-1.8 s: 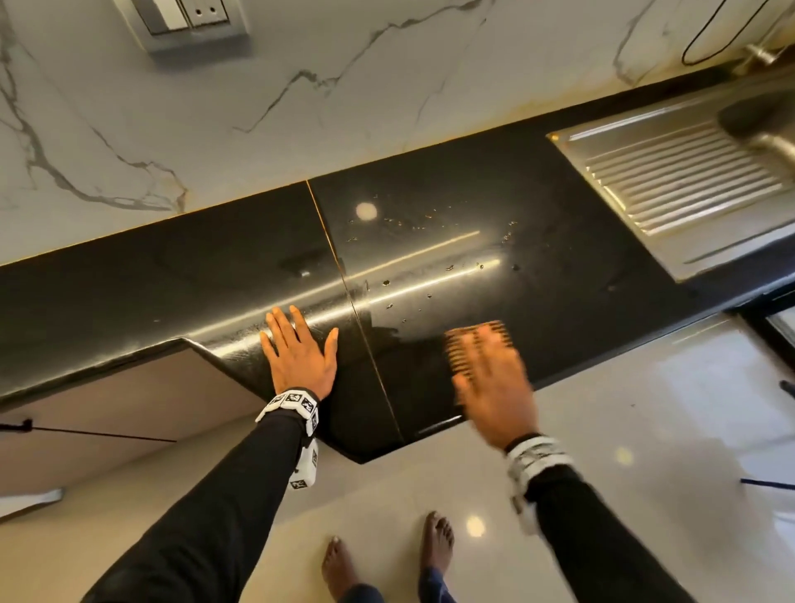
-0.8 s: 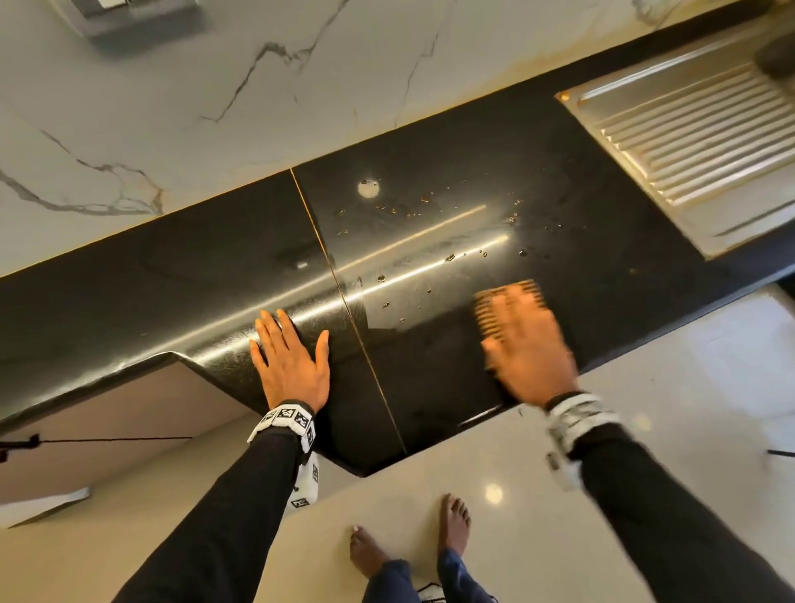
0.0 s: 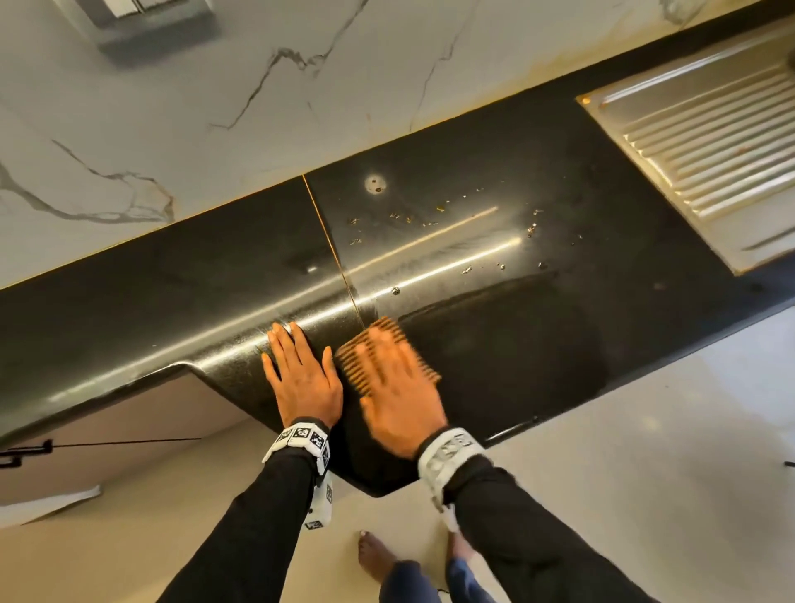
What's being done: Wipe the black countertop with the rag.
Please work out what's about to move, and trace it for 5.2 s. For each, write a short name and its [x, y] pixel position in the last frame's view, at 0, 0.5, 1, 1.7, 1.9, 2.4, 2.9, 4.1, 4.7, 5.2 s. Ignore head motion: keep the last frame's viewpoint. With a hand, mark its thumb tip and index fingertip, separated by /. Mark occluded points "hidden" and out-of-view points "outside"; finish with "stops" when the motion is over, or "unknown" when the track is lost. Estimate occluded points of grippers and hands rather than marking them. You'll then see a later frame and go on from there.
brown checkered rag: [385, 359] [429, 323] [463, 296] [381, 285] [407, 252] [393, 251] [343, 260] [325, 217] [344, 185] [310, 194]
left hand: [322, 353]/[291, 331] [321, 352]/[292, 328] [323, 352]/[292, 329] [336, 272]/[286, 247] [323, 258]/[284, 245] [346, 313]/[278, 242] [338, 321]/[276, 239] [336, 313]/[260, 234] [345, 313]/[272, 234] [321, 289]/[275, 238]
right hand: [367, 400]/[368, 345] [398, 351]/[416, 303] [427, 316]/[452, 274] [355, 309]/[364, 266] [388, 275]/[392, 237] [377, 272]/[378, 234] [327, 291]/[323, 252] [315, 243]/[311, 212] [331, 206]/[330, 176] [286, 222]/[293, 185]

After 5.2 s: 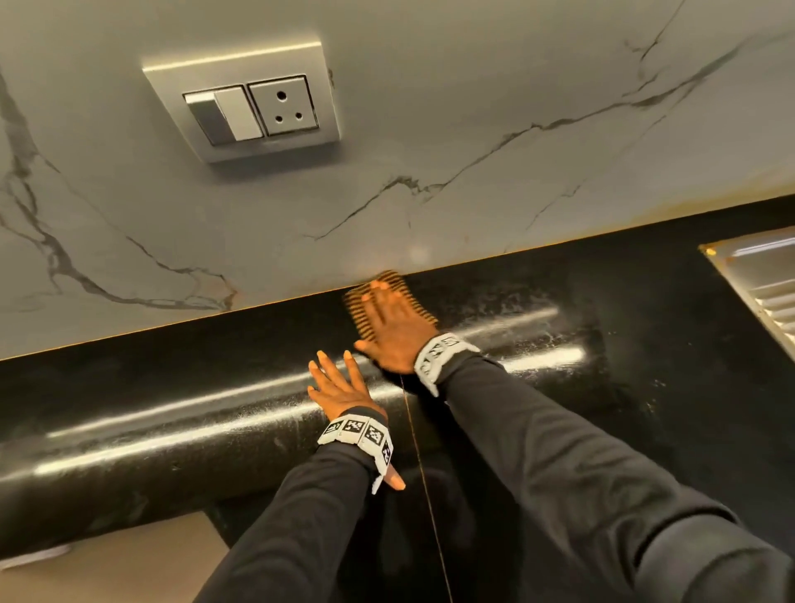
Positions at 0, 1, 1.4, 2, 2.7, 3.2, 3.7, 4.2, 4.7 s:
brown checkered rag: [386, 311] [534, 326] [536, 308] [521, 282] [613, 446] outside outside outside outside
left hand: [377, 422]/[337, 353] [374, 420]/[339, 352] [363, 418]/[339, 352] [368, 407]/[337, 347] [520, 546]/[425, 395] outside/[513, 484] outside/[542, 487] unknown
right hand: [355, 341]/[368, 296] [504, 345]/[525, 302] [506, 325]/[527, 287] [489, 302]/[513, 266] [579, 485]/[599, 420] outside/[682, 599] outside outside outside

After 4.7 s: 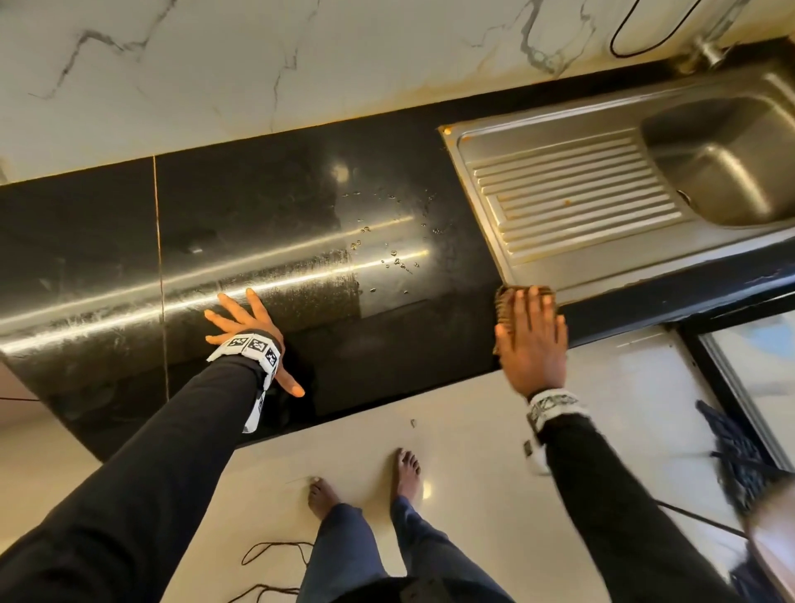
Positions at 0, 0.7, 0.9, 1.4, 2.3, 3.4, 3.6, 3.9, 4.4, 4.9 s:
brown checkered rag: [527, 320] [447, 282] [460, 283] [458, 252] [403, 237] [417, 191] [412, 206] [384, 236] [331, 219] [438, 161]
left hand: [305, 392]/[241, 293] [302, 328]/[244, 239] [295, 318]/[252, 237] [269, 305]/[221, 211] [265, 305]/[222, 211] [252, 291]/[224, 214] [255, 279]/[227, 212] [267, 297]/[217, 209] [273, 268]/[218, 208] [291, 253]/[226, 179]
right hand: [502, 327]/[523, 297] [423, 296]/[443, 264] [425, 291]/[458, 269] [435, 255]/[459, 230] [367, 244]/[402, 222] [392, 201]/[419, 175] [375, 216]/[412, 197] [359, 247]/[387, 222] [299, 240]/[322, 207] [415, 176]/[437, 153]

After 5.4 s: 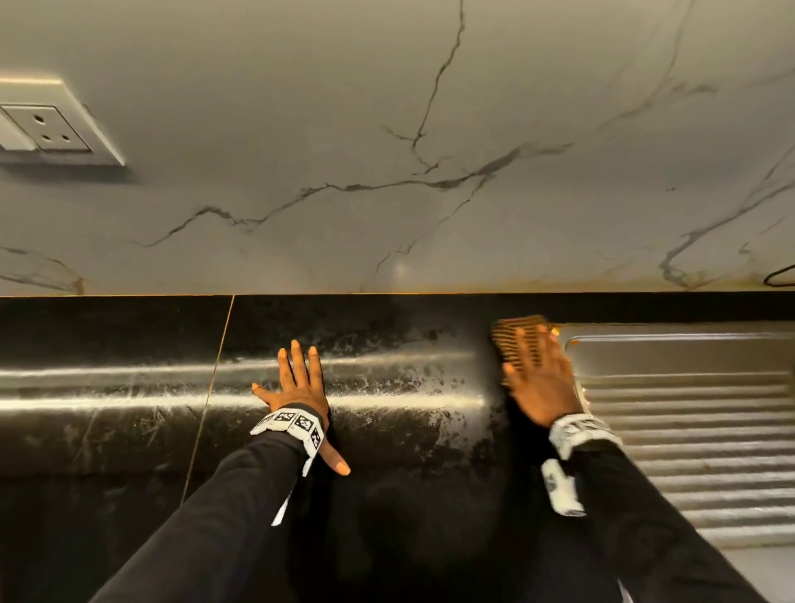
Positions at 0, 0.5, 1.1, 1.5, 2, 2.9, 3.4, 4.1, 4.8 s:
brown checkered rag: [527, 348] [374, 349] [367, 324] [478, 318] [405, 327] [489, 329] [320, 319] [513, 462] outside
left hand: [347, 471]/[303, 349] [330, 437]/[300, 346] [332, 443]/[300, 347] [344, 464]/[299, 347] [331, 429]/[299, 348] [338, 440]/[296, 343] [347, 447]/[235, 394] unknown
right hand: [509, 360]/[527, 330] [359, 382]/[364, 335] [334, 356]/[351, 314] [461, 331]/[471, 299] [377, 355]/[392, 312] [458, 344]/[475, 308] [283, 351]/[292, 306] [480, 476]/[505, 433] outside

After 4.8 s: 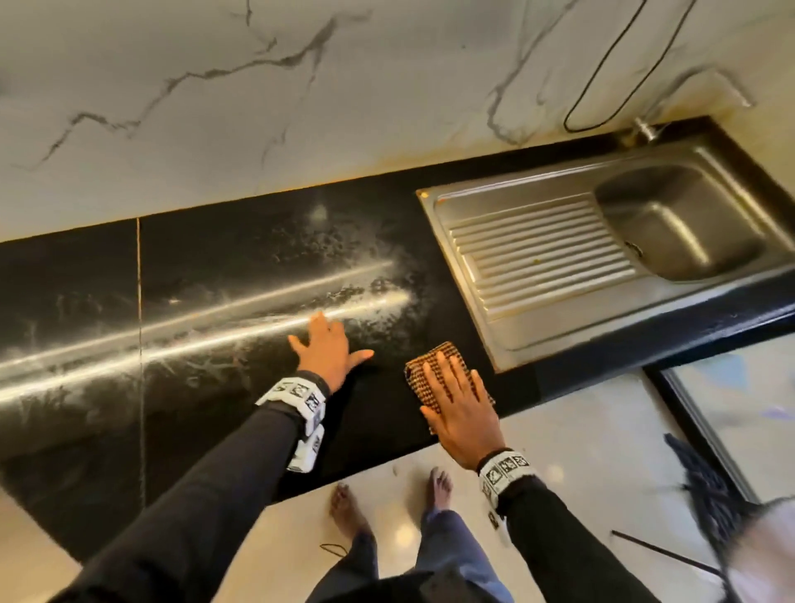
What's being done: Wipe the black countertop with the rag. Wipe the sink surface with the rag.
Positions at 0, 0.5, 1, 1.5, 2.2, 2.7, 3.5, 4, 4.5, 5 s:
brown checkered rag: [443, 382] [516, 366] [611, 343] [601, 343] [595, 350] [680, 320] [728, 297] [714, 310] [523, 360] [518, 351]
left hand: [372, 354]/[336, 331] [494, 411]/[431, 322] [518, 398]/[436, 319] [516, 400]/[436, 318] [501, 396]/[435, 317] [461, 381]/[419, 318] [471, 382]/[425, 320] [491, 389]/[433, 315] [487, 393]/[430, 318] [461, 366]/[430, 313]
right hand: [427, 410]/[432, 369] [492, 392]/[502, 350] [589, 350]/[595, 321] [585, 358]/[589, 326] [574, 356]/[583, 327] [657, 325]/[667, 301] [711, 294]/[718, 279] [700, 312]/[704, 292] [508, 380]/[506, 343] [503, 364]/[499, 329]

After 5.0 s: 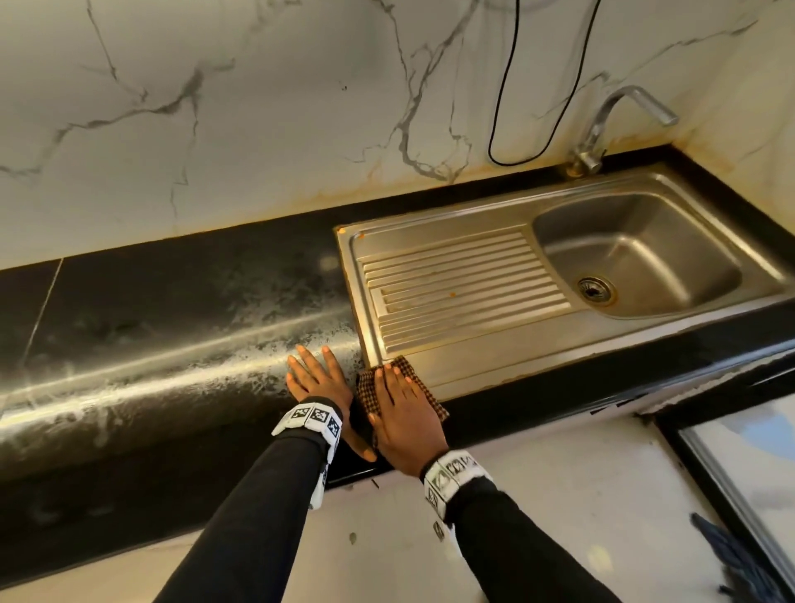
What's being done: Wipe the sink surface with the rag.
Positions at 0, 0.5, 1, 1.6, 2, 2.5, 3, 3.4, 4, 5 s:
brown checkered rag: [397, 393] [499, 379] [647, 332] [426, 378] [651, 327] [428, 369] [597, 313] [442, 381] [357, 308] [405, 365]
left hand: [352, 412]/[316, 349] [368, 450]/[316, 350] [374, 452]/[315, 349] [344, 414]/[313, 350] [341, 400]/[313, 347] [346, 398]/[311, 349] [383, 441]/[310, 348] [387, 433]/[307, 347] [345, 423]/[318, 318] [344, 414]/[316, 316]
right hand: [372, 408]/[382, 368] [492, 394]/[494, 369] [627, 336]/[636, 313] [419, 403]/[410, 366] [639, 331]/[648, 315] [405, 398]/[409, 359] [563, 317]/[603, 305] [411, 401]/[440, 381] [326, 333]/[347, 300] [387, 400]/[395, 355]

